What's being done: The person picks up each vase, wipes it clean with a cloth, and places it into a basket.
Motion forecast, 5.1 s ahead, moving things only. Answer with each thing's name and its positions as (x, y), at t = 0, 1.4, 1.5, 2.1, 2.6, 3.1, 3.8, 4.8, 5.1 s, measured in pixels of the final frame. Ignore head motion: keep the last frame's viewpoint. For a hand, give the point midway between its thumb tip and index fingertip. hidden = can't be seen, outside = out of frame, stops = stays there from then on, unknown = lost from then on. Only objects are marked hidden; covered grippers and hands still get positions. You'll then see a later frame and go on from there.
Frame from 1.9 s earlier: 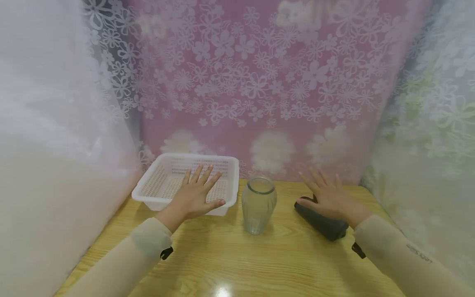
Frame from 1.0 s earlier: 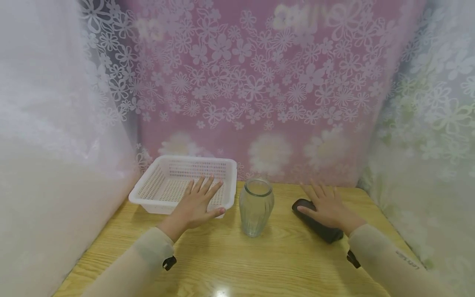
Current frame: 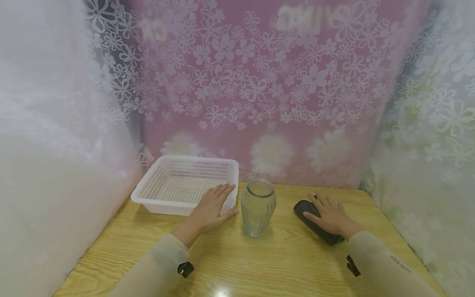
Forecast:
dark gray rolled cloth: (318, 224) (318, 224) (318, 224) (316, 224) (316, 226) (319, 224) (314, 210) (294, 200) (285, 202)
left hand: (241, 197) (259, 182) (260, 183) stops
right hand: (310, 202) (307, 208) (307, 209) (307, 213) (309, 213) (310, 210) (308, 194) (298, 182) (291, 186)

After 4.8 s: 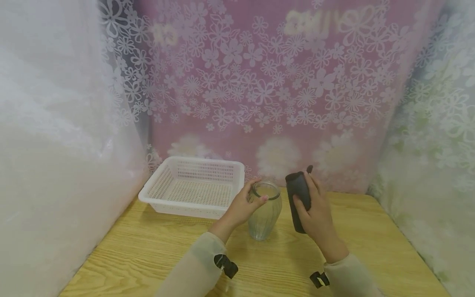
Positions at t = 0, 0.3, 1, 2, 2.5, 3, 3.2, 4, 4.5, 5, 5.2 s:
dark gray rolled cloth: (300, 203) (290, 204) (279, 204) (282, 206) (283, 208) (284, 210) (283, 212) (279, 224) (279, 229) (281, 232) (284, 232)
right hand: (304, 185) (297, 188) (285, 190) (293, 189) (294, 191) (294, 193) (293, 195) (290, 205) (286, 209) stops

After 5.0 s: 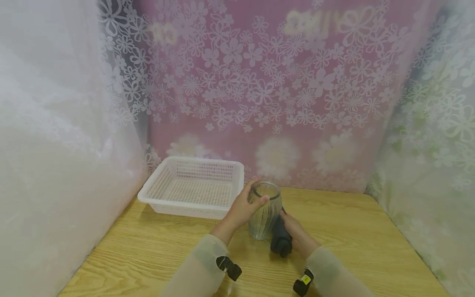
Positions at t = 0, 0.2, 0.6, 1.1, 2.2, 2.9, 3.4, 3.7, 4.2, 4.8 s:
dark gray rolled cloth: (281, 232) (284, 232) (291, 222) (298, 211) (292, 202) (282, 204) (279, 203) (279, 204) (282, 206) (284, 208)
right hand: (285, 211) (286, 211) (297, 203) (306, 191) (303, 180) (292, 185) (286, 186) (287, 186) (291, 187) (295, 188)

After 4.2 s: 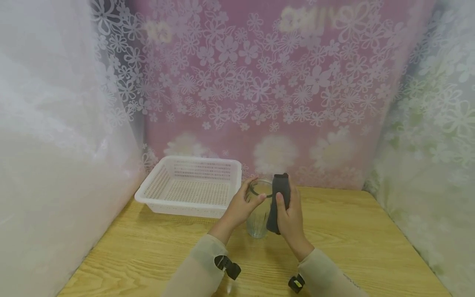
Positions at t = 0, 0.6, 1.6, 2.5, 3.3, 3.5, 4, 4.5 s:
dark gray rolled cloth: (279, 204) (281, 206) (280, 211) (278, 216) (276, 224) (276, 223) (276, 227) (277, 229)
right hand: (288, 185) (292, 186) (292, 191) (292, 198) (288, 204) (287, 204) (285, 206) (285, 208)

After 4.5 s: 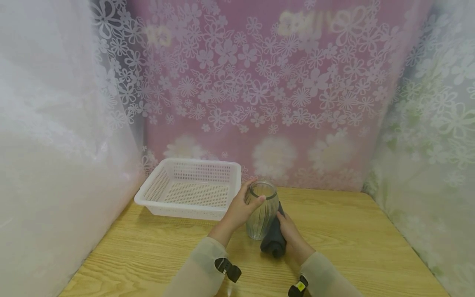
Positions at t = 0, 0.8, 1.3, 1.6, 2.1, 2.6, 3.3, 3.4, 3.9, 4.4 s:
dark gray rolled cloth: (276, 230) (282, 223) (286, 219) (288, 215) (292, 208) (291, 203) (278, 203) stops
right hand: (284, 210) (289, 204) (296, 199) (299, 196) (305, 188) (301, 181) (285, 186) stops

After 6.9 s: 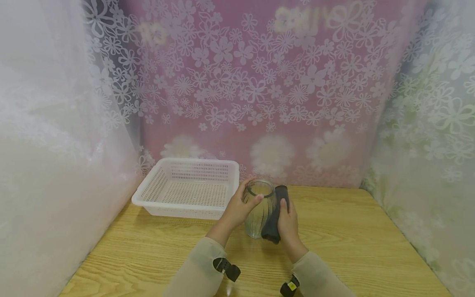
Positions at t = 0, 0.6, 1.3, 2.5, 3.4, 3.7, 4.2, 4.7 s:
dark gray rolled cloth: (276, 214) (273, 221) (272, 225) (274, 229) (282, 219) (286, 215) (289, 212) (292, 209)
right hand: (290, 196) (286, 202) (285, 205) (282, 206) (291, 200) (295, 196) (299, 193) (302, 189)

